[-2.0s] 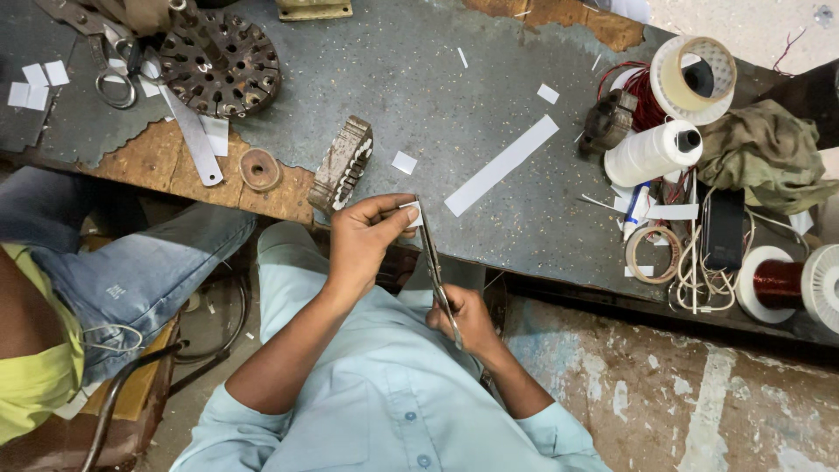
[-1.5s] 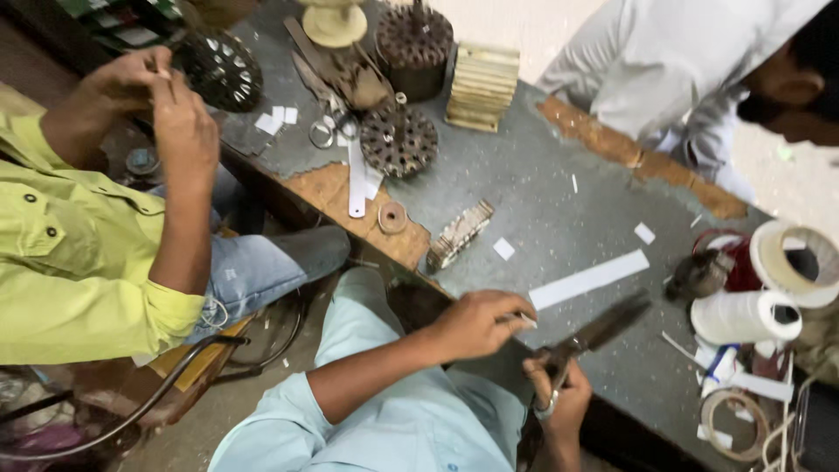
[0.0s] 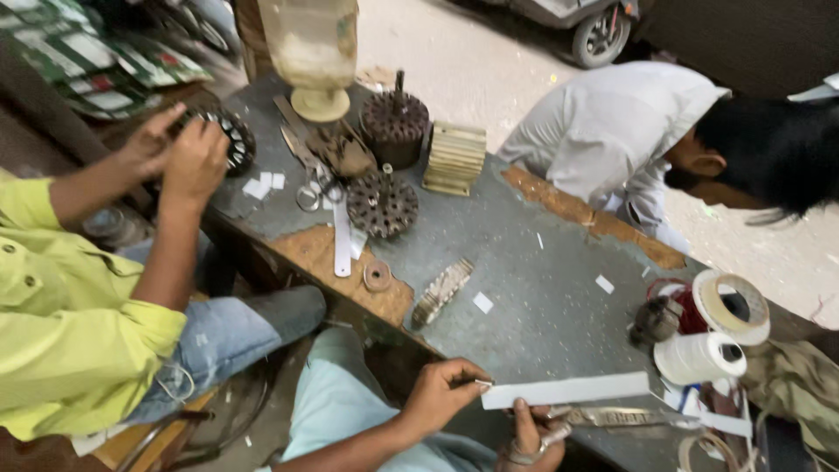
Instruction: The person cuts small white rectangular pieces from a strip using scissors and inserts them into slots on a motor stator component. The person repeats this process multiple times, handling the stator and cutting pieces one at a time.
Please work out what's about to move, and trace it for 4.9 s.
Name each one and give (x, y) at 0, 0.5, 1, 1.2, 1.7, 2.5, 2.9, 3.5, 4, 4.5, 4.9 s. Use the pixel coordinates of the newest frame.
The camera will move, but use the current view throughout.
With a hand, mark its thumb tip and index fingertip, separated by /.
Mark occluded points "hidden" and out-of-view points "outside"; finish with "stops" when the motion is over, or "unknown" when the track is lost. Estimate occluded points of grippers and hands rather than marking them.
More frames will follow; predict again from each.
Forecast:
large steel scissors: (577, 418) (575, 414) (569, 410) (567, 408) (569, 413) (493, 443) (488, 443) (528, 420) (488, 383) (492, 453) (489, 444)
long white insulation strip: (566, 391) (563, 388) (557, 387) (555, 386) (556, 388) (550, 376) (539, 371) (553, 357) (516, 366) (534, 360) (540, 379)
small white insulation piece: (484, 384) (479, 388) (474, 384) (475, 383) (485, 388) (486, 378) (482, 377) (475, 366) (462, 385) (476, 369) (482, 381)
left hand: (487, 385)/(489, 378) (470, 386)/(479, 373) (472, 385)/(477, 380) (471, 376)/(476, 375) (481, 382)/(483, 380) (482, 376)/(482, 373) (478, 375)/(477, 373) (475, 363)/(469, 327) (462, 378)/(461, 377) (470, 367)/(471, 363) (478, 378)/(477, 377)
right hand: (522, 400)/(533, 402) (521, 401)/(530, 402) (516, 392)/(523, 393) (513, 391)/(521, 388) (514, 396)/(520, 396) outside outside (490, 433)/(498, 434) (477, 398)/(487, 391) outside outside

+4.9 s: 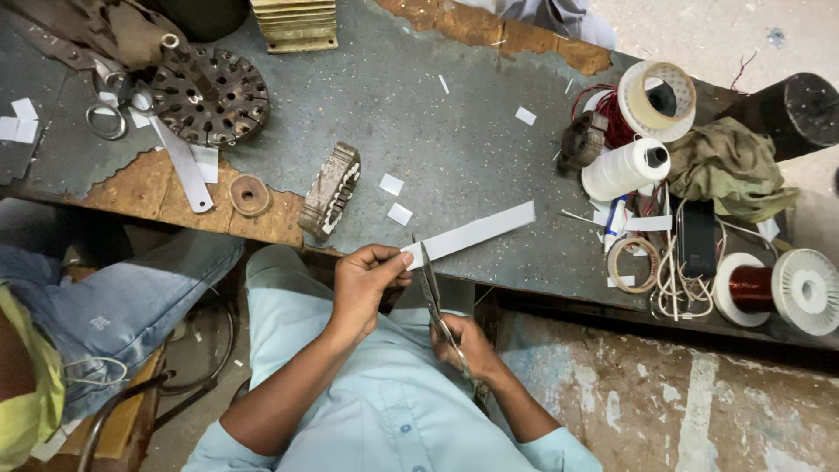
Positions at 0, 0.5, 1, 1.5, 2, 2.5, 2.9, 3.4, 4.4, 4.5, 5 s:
large steel scissors: (435, 309) (436, 300) (460, 196) (473, 298) (447, 310) (444, 303) (513, 245) (521, 228) stops
long white insulation strip: (469, 235) (471, 204) (479, 196) (449, 239) (485, 239) (492, 187) stops
small white insulation piece: (412, 257) (403, 246) (408, 275) (403, 268) (429, 254) (424, 253) (420, 265) (414, 281) (382, 281) (380, 282) (400, 257)
left hand: (407, 255)/(406, 254) (399, 246)/(399, 238) (407, 267)/(410, 257) (400, 263)/(398, 260) (424, 254)/(422, 252) (421, 252)/(419, 251) (410, 210)/(400, 205) (407, 283)/(408, 271) (368, 283)/(370, 270) (365, 282)/(366, 271) (316, 239)/(284, 194)
right hand: (425, 347)/(433, 341) (431, 335)/(435, 335) (442, 222)/(456, 219) (436, 314)/(446, 307) (435, 348)/(437, 335) (436, 337)/(438, 338) (513, 294)/(520, 281) (425, 290)/(423, 284) (392, 283)/(388, 274) (384, 291)/(382, 274) (409, 267)/(408, 259)

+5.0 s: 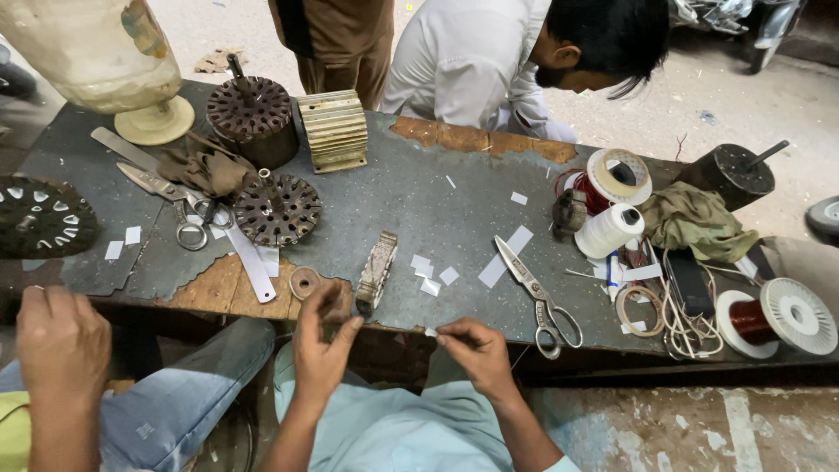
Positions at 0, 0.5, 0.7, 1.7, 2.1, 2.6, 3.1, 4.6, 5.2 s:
slotted metal motor stator: (376, 273) (374, 270) (373, 271) (368, 289) stops
small white insulation piece: (431, 332) (439, 326) (435, 328) (407, 337) (414, 333) (417, 326) (417, 326) (405, 317) (396, 320)
left hand: (363, 318)/(335, 283) (374, 302)/(354, 254) (372, 301)/(355, 255) (370, 327)/(353, 280) (299, 323)/(230, 273) (225, 275)/(194, 235) (366, 305)/(341, 270) (361, 298)/(353, 264) (367, 300)/(357, 266)
right hand: (440, 339)/(438, 333) (448, 331)/(444, 324) (444, 333)/(442, 325) (420, 343)/(415, 336) (425, 340)/(420, 333) (429, 332)/(425, 325) (429, 331)/(423, 324) (422, 326)/(418, 317) (408, 326)/(404, 319)

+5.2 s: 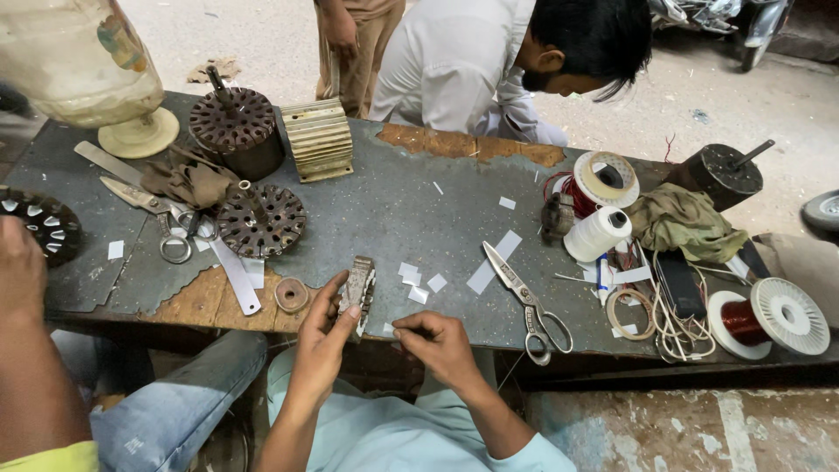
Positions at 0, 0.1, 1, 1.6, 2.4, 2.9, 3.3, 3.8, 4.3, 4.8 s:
slotted metal motor stator: (357, 294) (356, 293) (361, 295) (361, 296) (353, 307) (351, 307) (354, 309) (349, 311) (350, 313) (360, 314)
small white insulation piece: (388, 328) (389, 327) (377, 354) (401, 326) (381, 317) (376, 319) (373, 325) (374, 324) hidden hidden
left hand: (356, 309)/(346, 274) (356, 309)/(344, 273) (362, 310)/(350, 274) (361, 310)/(351, 274) (335, 313)/(332, 282) (333, 317)/(329, 286) (332, 319)/(328, 287) (325, 318)/(323, 290) (331, 324)/(326, 292) (350, 327)/(339, 289)
right hand: (400, 333)/(396, 327) (401, 333)/(397, 327) (395, 354)/(392, 343) (414, 331)/(409, 324) (389, 323)/(387, 317) (384, 324)/(385, 319) (380, 335)/(380, 326) (381, 328)/(383, 321) (391, 313)/(396, 301) (395, 296)/(398, 280)

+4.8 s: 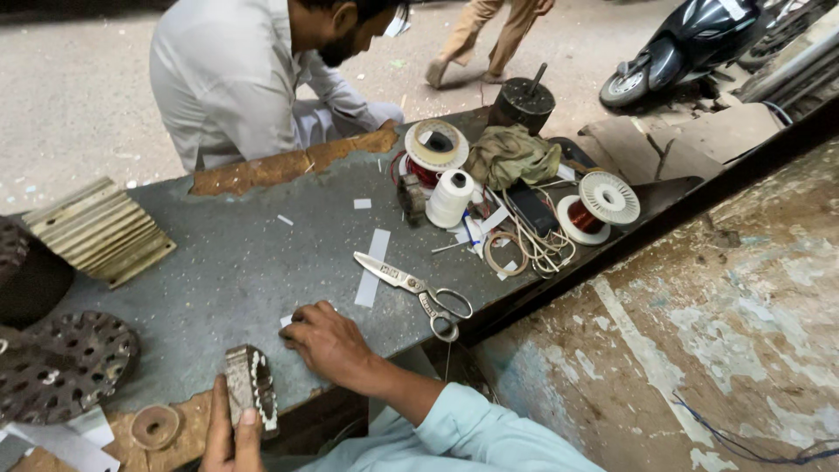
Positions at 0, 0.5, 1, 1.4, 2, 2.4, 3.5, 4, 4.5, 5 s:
slotted metal motor stator: (252, 389) (250, 391) (247, 389) (246, 384) (246, 384) (246, 384) (249, 400) (235, 405) (231, 395) (227, 396)
small white insulation piece: hidden hidden hidden (250, 399) (260, 389) (266, 404) (276, 395) (272, 390) (283, 383) (272, 388)
left hand: (249, 408)/(217, 375) (247, 412)/(216, 381) (246, 412)/(209, 386) (253, 408)/(246, 398) (253, 384)/(248, 374) (261, 396)/(263, 381) (263, 388)/(253, 360) (235, 393)/(220, 358) (230, 397)/(215, 364) (226, 396)/(212, 364)
right hand: (286, 347)/(281, 330) (287, 333)/(285, 310) (292, 321)/(291, 308) (273, 408)/(266, 390) (278, 386)/(272, 375) (287, 395)/(278, 393) (292, 405)/(287, 393) (286, 400)/(283, 389) (292, 384)/(291, 377) (283, 392)/(276, 384)

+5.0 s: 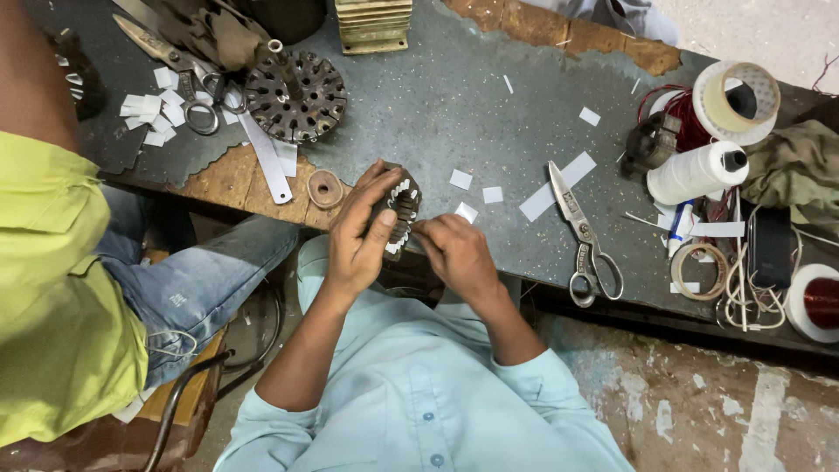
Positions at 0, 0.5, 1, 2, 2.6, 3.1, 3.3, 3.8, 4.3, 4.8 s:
slotted metal motor stator: (393, 211) (390, 211) (414, 210) (414, 202) (405, 209) (403, 200) (402, 197) (398, 197) (407, 190) (401, 194)
small white insulation piece: (465, 212) (465, 212) (465, 211) (441, 242) (430, 217) (415, 220) (415, 212) (413, 214) hidden hidden
small white insulation piece: (493, 194) (493, 194) (493, 194) (493, 194) (493, 194) (493, 194) (493, 194) (493, 194) (491, 197) (417, 264)
left hand: (392, 210)/(394, 176) (387, 206)/(389, 174) (425, 222)/(431, 194) (429, 243)/(437, 232) (403, 250)/(377, 195) (400, 228)/(386, 184) (396, 225)/(368, 177) (389, 225)/(363, 178) (413, 179)/(396, 139) (403, 264)/(402, 249)
right hand: (418, 237)/(417, 227) (417, 229)/(418, 221) (463, 221)/(475, 206) (450, 235)/(446, 228) (442, 225)/(439, 215) (423, 227)/(421, 217) (420, 217)/(424, 203) (426, 219)/(425, 209) (493, 201)/(500, 192) (418, 278)/(427, 269)

